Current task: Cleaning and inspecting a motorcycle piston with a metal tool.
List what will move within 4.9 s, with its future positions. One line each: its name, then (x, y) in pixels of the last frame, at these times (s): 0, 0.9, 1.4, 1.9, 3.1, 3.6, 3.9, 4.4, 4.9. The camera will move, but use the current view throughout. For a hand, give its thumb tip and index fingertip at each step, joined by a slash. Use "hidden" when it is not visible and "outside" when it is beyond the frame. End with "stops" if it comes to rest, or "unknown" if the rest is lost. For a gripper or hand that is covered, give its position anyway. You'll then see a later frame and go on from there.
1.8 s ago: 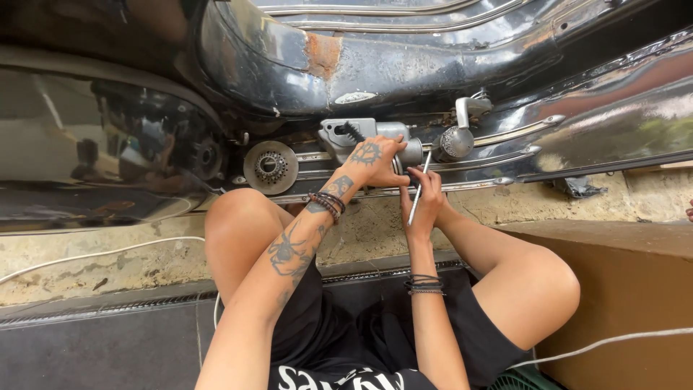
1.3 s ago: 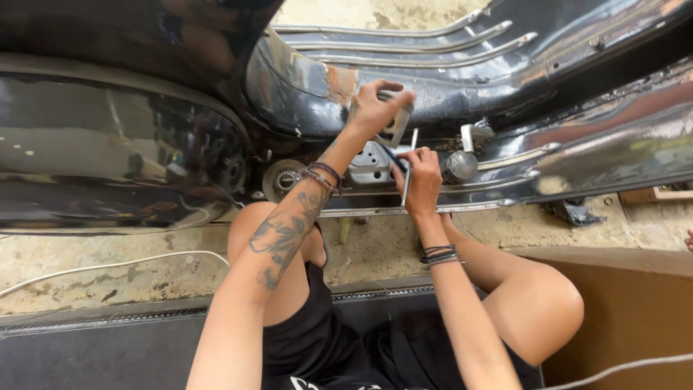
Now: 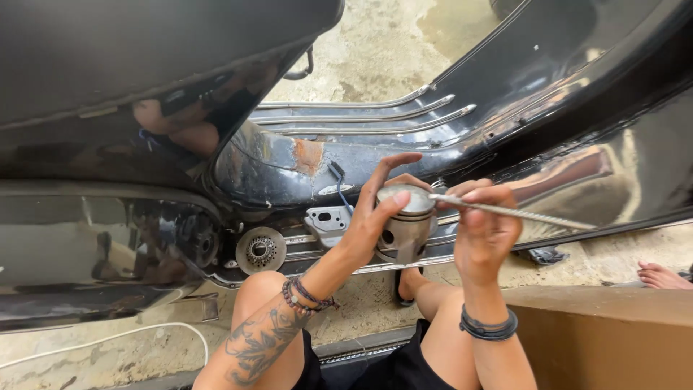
silver metal piston: (405, 223) outside outside (466, 348) (475, 292) (454, 294) (458, 283) (514, 283) (548, 313)
long thin metal tool: (511, 212) outside outside outside (526, 349) (504, 349) (512, 340) (557, 361) (624, 383)
right hand: (486, 212)/(467, 204) outside outside/(488, 377) (489, 376)/(490, 302) (498, 307)/(490, 258) (474, 309)/(469, 267) (478, 299)/(479, 248) (515, 312)/(551, 245) (669, 378)/(612, 258)

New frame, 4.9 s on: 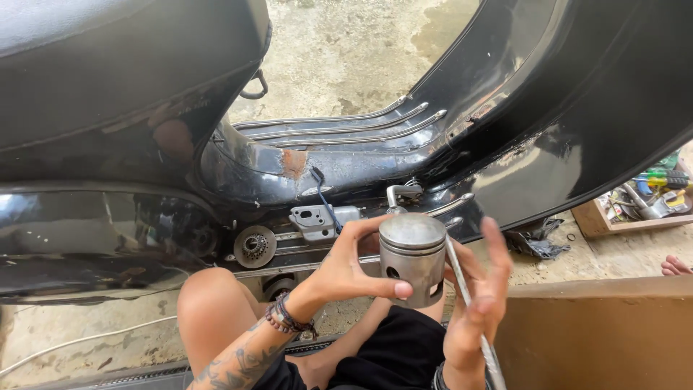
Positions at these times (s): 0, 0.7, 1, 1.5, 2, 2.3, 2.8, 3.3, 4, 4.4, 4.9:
silver metal piston: (413, 260) (302, 242) (254, 252) (249, 258) (304, 251) (304, 253) (315, 256) (279, 251) (293, 241) (302, 250) (302, 253)
long thin metal tool: (474, 314) (437, 284) (370, 299) (387, 298) (359, 301) (358, 307) (337, 308) (335, 312) (358, 303) stops
left hand: (413, 290)/(425, 227) (276, 253)/(342, 208) (219, 270)/(300, 217) (227, 239)/(299, 226) (292, 221)/(342, 225) (291, 232)/(345, 232) (310, 205)/(344, 225) (263, 240)/(320, 231) (288, 235)/(327, 218) (301, 232)/(333, 228) (299, 235)/(334, 231)
right hand: (482, 299)/(489, 224) (438, 264)/(413, 256) (365, 292)/(370, 269) (380, 306)/(360, 277) (344, 290)/(352, 276) (354, 294)/(358, 296) (335, 295)/(351, 301) (332, 303)/(358, 306) (353, 288)/(353, 285) (345, 288)/(356, 280) (346, 285)/(355, 286)

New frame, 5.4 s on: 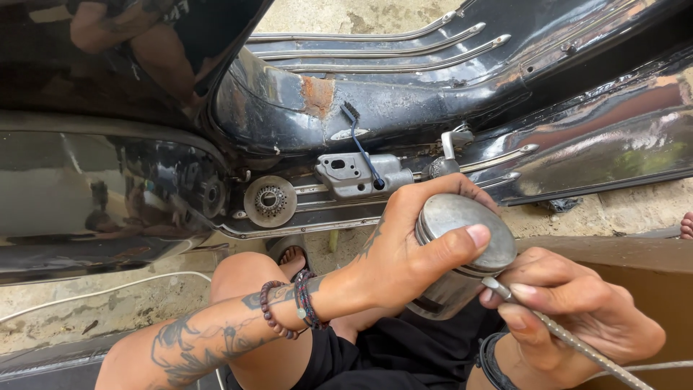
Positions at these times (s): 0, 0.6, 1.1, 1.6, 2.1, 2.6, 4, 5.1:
silver metal piston: (460, 255) (454, 254) (461, 239) (457, 230) (463, 234) (457, 221) (473, 230) (425, 253)
long thin metal tool: (565, 335) (550, 330) (548, 326) (599, 325) (589, 316) (580, 308) (522, 330) (456, 318)
left hand: (483, 233)/(494, 219) (480, 220)/(492, 223) (487, 240)/(490, 204) (482, 243)/(483, 193) (493, 251)/(489, 199) (490, 238)/(480, 187) (507, 246)/(497, 203) (454, 257)/(443, 220)
right hand: (513, 307)/(530, 300) (524, 287)/(542, 295) (523, 317)/(539, 293) (573, 311)/(549, 290) (576, 311)/(562, 289) (559, 298)/(551, 276) (543, 305)/(522, 287) (457, 289)/(450, 285)

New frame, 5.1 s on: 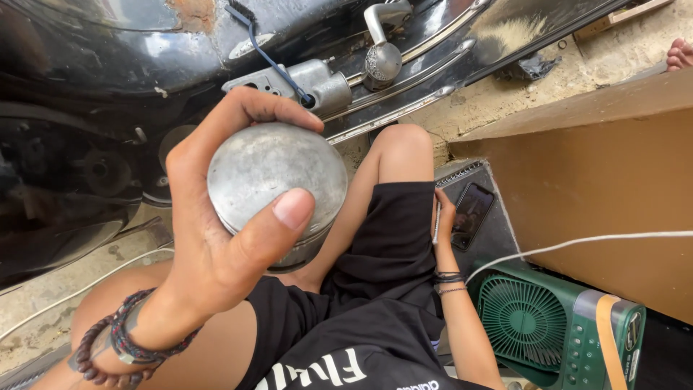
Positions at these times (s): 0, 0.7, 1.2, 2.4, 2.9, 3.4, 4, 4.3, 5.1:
silver metal piston: (277, 193) (405, 156) (400, 157) (418, 222) (382, 205) (401, 170) (371, 151) (322, 166) (298, 203)
long thin metal tool: (437, 222) (469, 216) (474, 215) (639, 247) (627, 214) (591, 222) (559, 241) (500, 272) (493, 317)
left hand: (303, 193)/(312, 134) (448, 163)/(441, 109) (443, 160)/(436, 107) (382, 204)/(437, 134) (329, 178)/(395, 114) (313, 121)/(429, 57) (323, 102)/(432, 79) (260, 177)/(405, 91) (251, 262)/(369, 109)
right hand: (434, 193)/(427, 192) (454, 203)/(506, 198) (458, 199)/(507, 194) (587, 242)/(525, 208) (568, 194)/(524, 177) (573, 205)/(540, 179) (517, 226)/(485, 190) (487, 280)/(475, 222) (500, 348)/(478, 265)

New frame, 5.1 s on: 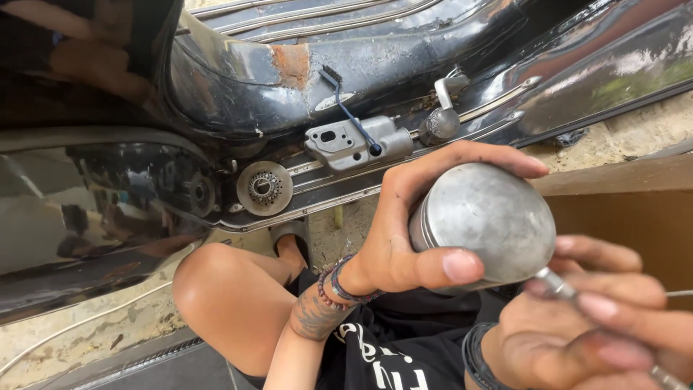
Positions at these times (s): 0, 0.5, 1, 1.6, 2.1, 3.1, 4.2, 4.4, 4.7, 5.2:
silver metal piston: (481, 227) (487, 253) (469, 229) (478, 235) (471, 249) (464, 296) (491, 306) (497, 302) (500, 299) (503, 313)
long thin metal tool: (617, 341) (615, 348) (612, 309) (627, 344) (674, 319) (636, 352) outside outside outside outside
left hand: (474, 264)/(526, 165) (483, 289)/(537, 196) (474, 254)/(508, 164) (473, 233)/(521, 166) (460, 229)/(520, 168) (375, 285)/(520, 199) outside/(513, 218) outside/(515, 212) outside/(522, 213) outside/(525, 226)
right hand: (636, 363)/(589, 298) outside/(564, 320) (642, 340)/(600, 286) (611, 337)/(576, 285) (605, 267)/(559, 240) (634, 368)/(579, 294) outside/(542, 342) outside/(586, 326) outside/(583, 334) outside/(562, 338)

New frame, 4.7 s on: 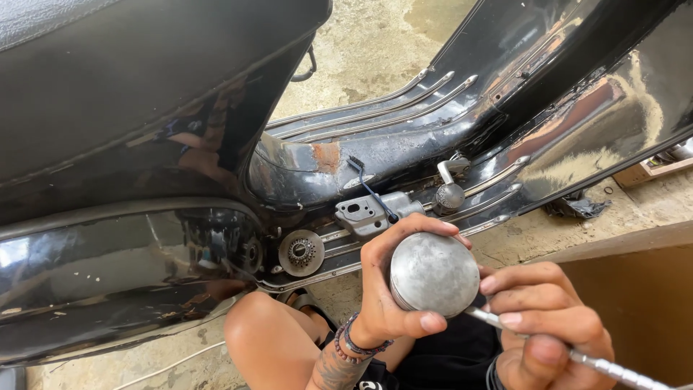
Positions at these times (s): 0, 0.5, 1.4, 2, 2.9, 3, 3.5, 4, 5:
silver metal piston: (433, 276) (430, 278) (424, 244) (416, 242) (488, 274) (459, 267) (410, 256) stops
long thin metal tool: (571, 353) (570, 357) (497, 317) (515, 313) (583, 309) (597, 291) (456, 320) (507, 318) (482, 287)
left hand: (440, 321)/(453, 231) (437, 331)/(449, 236) (379, 207)/(430, 196) (353, 218)/(426, 194) (487, 317)/(512, 225) (472, 300)/(468, 235) (403, 248)/(423, 232) (420, 269)/(407, 227) (392, 266)/(429, 241)
right hand: (552, 344)/(518, 322) (549, 352)/(507, 329) (504, 325)/(506, 301) (521, 320)/(493, 286) (556, 320)/(557, 266) (631, 323)/(626, 261) (449, 325)/(450, 316) (522, 335)/(511, 333) (501, 280)/(474, 276)

